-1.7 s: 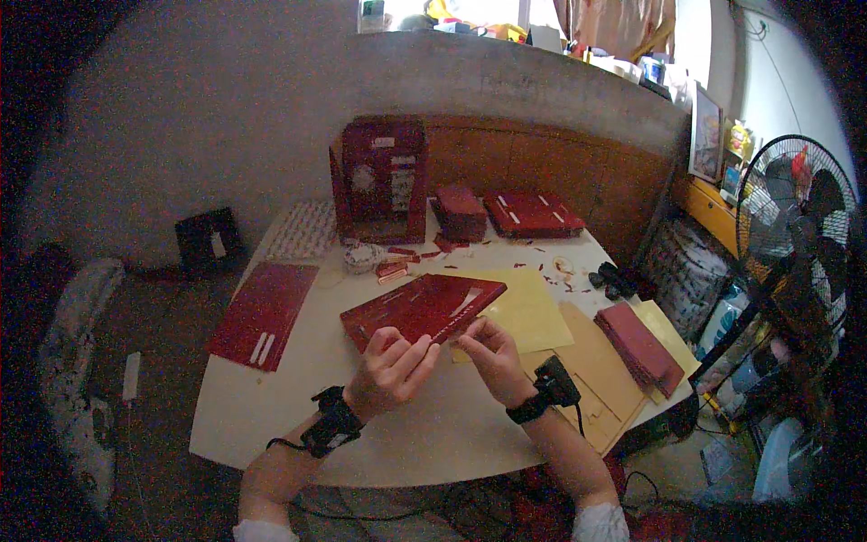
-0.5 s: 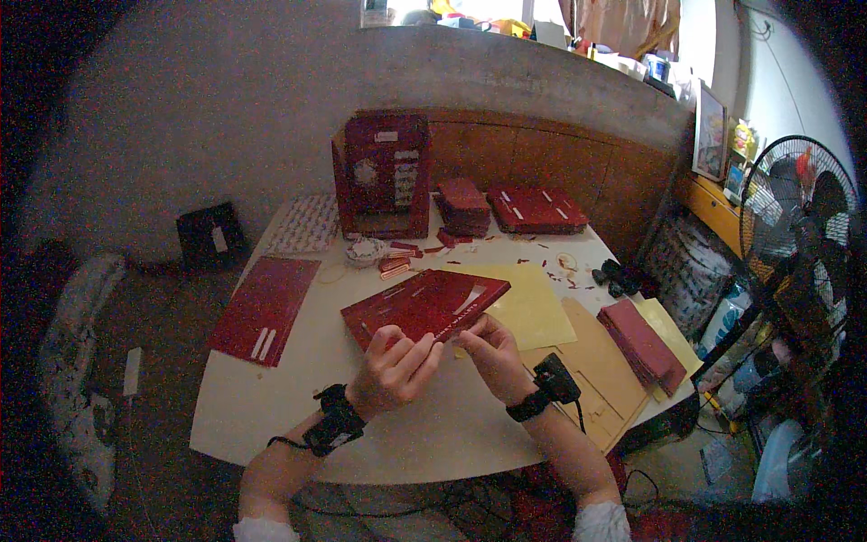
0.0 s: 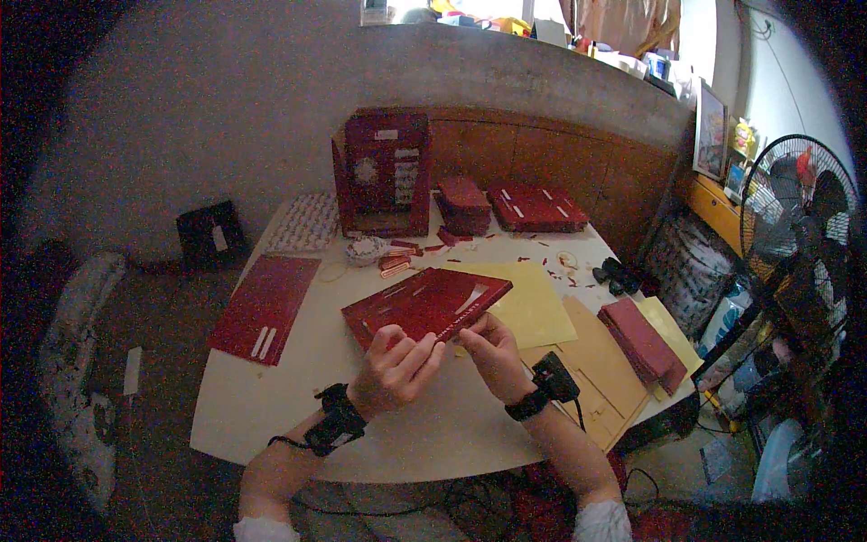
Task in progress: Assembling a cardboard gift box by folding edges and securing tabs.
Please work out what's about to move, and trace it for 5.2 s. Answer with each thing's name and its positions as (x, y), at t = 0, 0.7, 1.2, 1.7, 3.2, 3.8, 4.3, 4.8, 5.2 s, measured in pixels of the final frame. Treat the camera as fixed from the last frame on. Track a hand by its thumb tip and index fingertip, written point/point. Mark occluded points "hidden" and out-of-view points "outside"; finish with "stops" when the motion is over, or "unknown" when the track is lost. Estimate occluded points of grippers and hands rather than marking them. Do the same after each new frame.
red cardboard gift box with window: (425, 306) (425, 308) (434, 307) (439, 311) (445, 323) (446, 322) (427, 326) (417, 338) (413, 344)
left hand: (427, 359)/(436, 345) (427, 359)/(437, 346) (424, 359)/(434, 348) (428, 366)/(440, 354) (427, 378)/(440, 369) (430, 376)/(441, 368) (418, 374)/(430, 368) (421, 386)/(408, 383) (389, 345)/(374, 333)
right hand: (463, 334)/(468, 336) (454, 331)/(459, 328) (458, 333)/(470, 317) (470, 330)/(490, 333) (463, 364)/(472, 364) (474, 364)/(475, 354) (514, 314)/(522, 314) (479, 336)/(483, 317) (471, 343)/(470, 318)

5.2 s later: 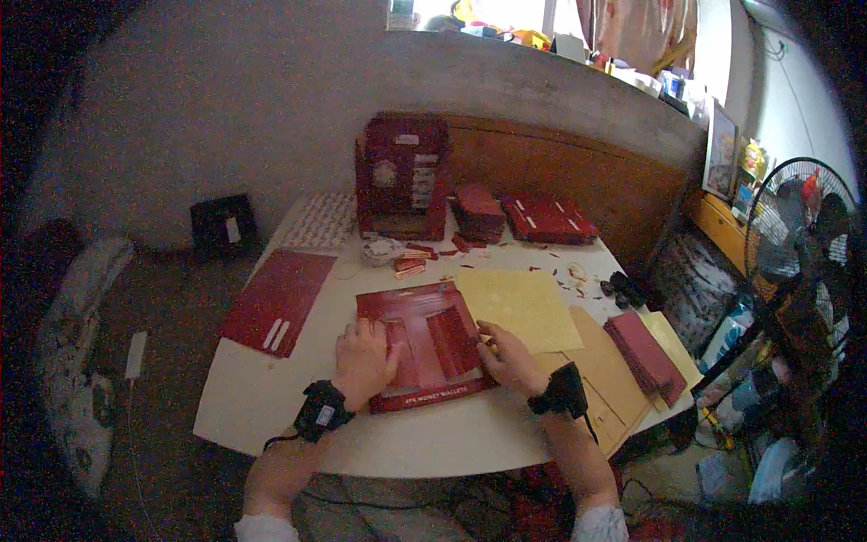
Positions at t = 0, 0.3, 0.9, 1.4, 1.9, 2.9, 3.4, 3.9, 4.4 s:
red cardboard gift box with window: (423, 344) (411, 348) (436, 382) (429, 378) (434, 378) (426, 376) (429, 379) (436, 383) (441, 381)
left hand: (399, 344)/(385, 331) (385, 339)/(362, 318) (420, 364)/(412, 337) (438, 406)/(421, 339) (448, 400)/(432, 334) (448, 400)/(430, 355) (443, 394)/(428, 359) (448, 382)/(436, 365) (412, 369)/(413, 368)
right hand: (478, 346)/(479, 322) (476, 343)/(474, 329) (481, 345)/(484, 337) (493, 340)/(481, 340) (473, 359)/(463, 353) (465, 367)/(459, 352) (476, 346)/(479, 336) (455, 366)/(446, 357) (463, 365)/(458, 362)

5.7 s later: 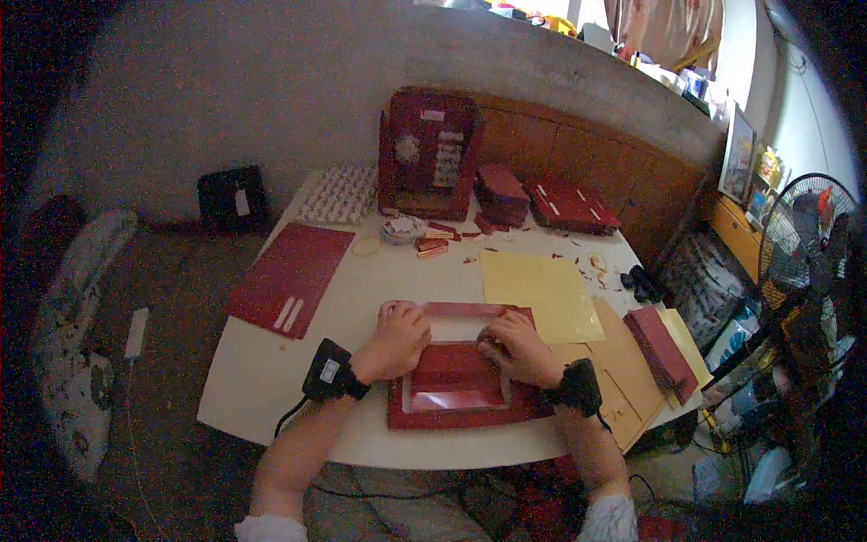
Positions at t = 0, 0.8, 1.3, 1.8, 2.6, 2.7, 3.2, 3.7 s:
left hand: (422, 340)/(422, 334) (445, 374)/(446, 353) (447, 376)/(444, 343) (444, 374)/(447, 343) (442, 355)/(451, 332) (442, 355)/(450, 332) (425, 350)/(428, 323) (413, 345)/(410, 310)
right hand: (487, 346)/(488, 339) (479, 369)/(476, 350) (477, 372)/(481, 347) (478, 369)/(471, 343) (472, 362)/(467, 340) (474, 363)/(467, 340) (487, 354)/(483, 331) (495, 349)/(498, 318)

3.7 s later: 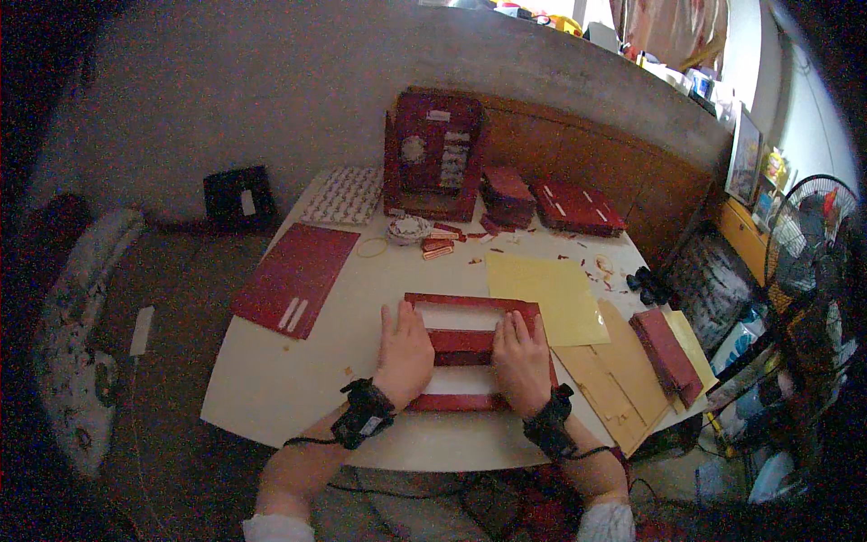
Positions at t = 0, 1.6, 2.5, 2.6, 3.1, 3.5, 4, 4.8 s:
left hand: (418, 345)/(415, 311) (437, 370)/(456, 337) (462, 360)/(458, 354) (462, 360)/(460, 355) (461, 363)/(462, 358) (439, 356)/(438, 352) (421, 356)/(423, 350) (441, 358)/(440, 355)
right hand: (500, 351)/(504, 319) (484, 367)/(472, 333) (489, 361)/(490, 351) (490, 360)/(490, 350) (487, 358)/(487, 351) (495, 354)/(496, 349) (503, 350)/(506, 346) (488, 357)/(490, 352)

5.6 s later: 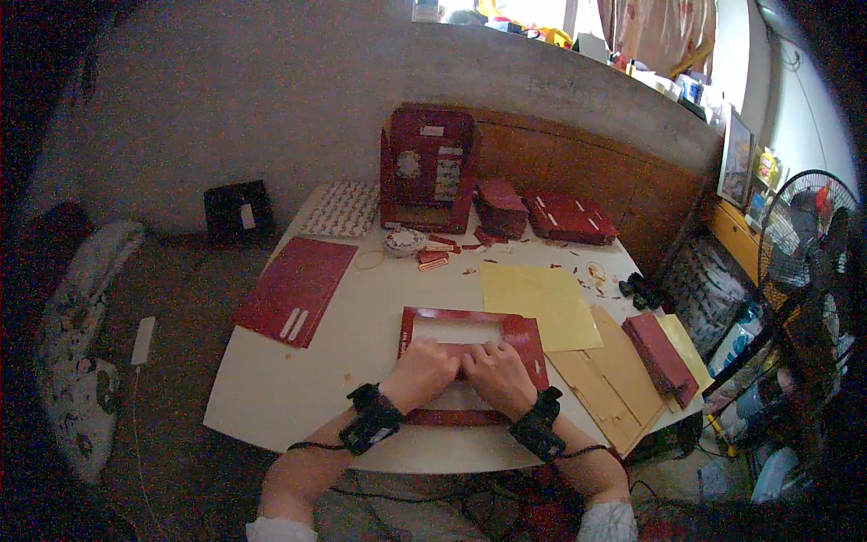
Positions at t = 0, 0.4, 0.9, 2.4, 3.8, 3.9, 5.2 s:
left hand: (445, 369)/(441, 369) (444, 368)/(440, 365) (446, 371)/(444, 369) (442, 349)/(438, 343) (427, 358)/(423, 356) (428, 358)/(424, 357) (434, 356)/(430, 343)
right hand: (474, 367)/(474, 362) (479, 367)/(478, 359) (471, 369)/(471, 362) (473, 350)/(476, 344) (488, 360)/(484, 351) (489, 360)/(484, 351) (489, 357)/(490, 345)

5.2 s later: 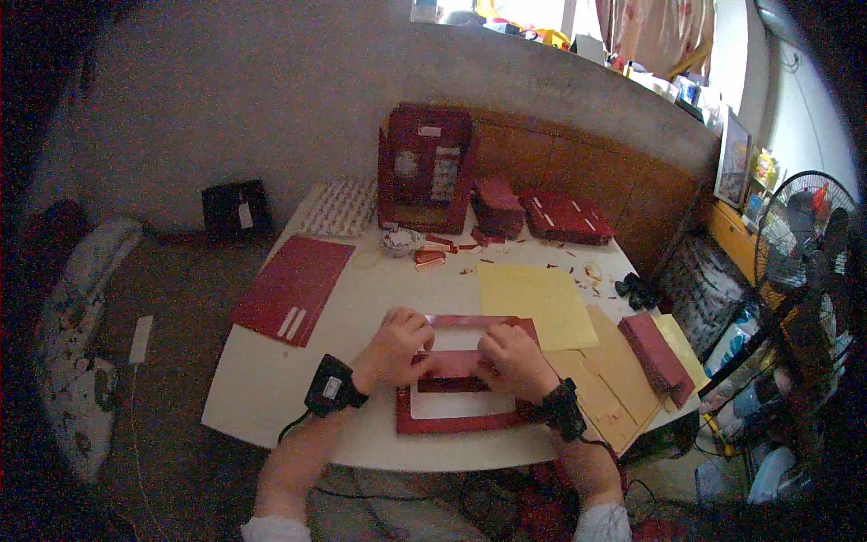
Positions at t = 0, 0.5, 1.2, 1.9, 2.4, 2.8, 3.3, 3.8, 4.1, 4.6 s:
red cardboard gift box with window: (467, 373) (468, 372) (469, 367) (460, 361) (462, 357) (461, 356) (465, 359) (456, 363) stops
left hand: (430, 355)/(426, 343) (444, 376)/(445, 369) (456, 373)/(457, 368) (439, 365)/(436, 363) (425, 355)/(427, 349) (418, 357)/(418, 354) (424, 364)/(425, 357) (448, 368)/(447, 364) stops
right hand: (485, 356)/(486, 345) (471, 375)/(468, 367) (481, 373)/(481, 366) (489, 364)/(488, 358) (499, 356)/(499, 347) (500, 359)/(500, 353) (487, 363)/(487, 353) (477, 371)/(477, 362) (471, 374)/(471, 365) (470, 372)/(470, 365)

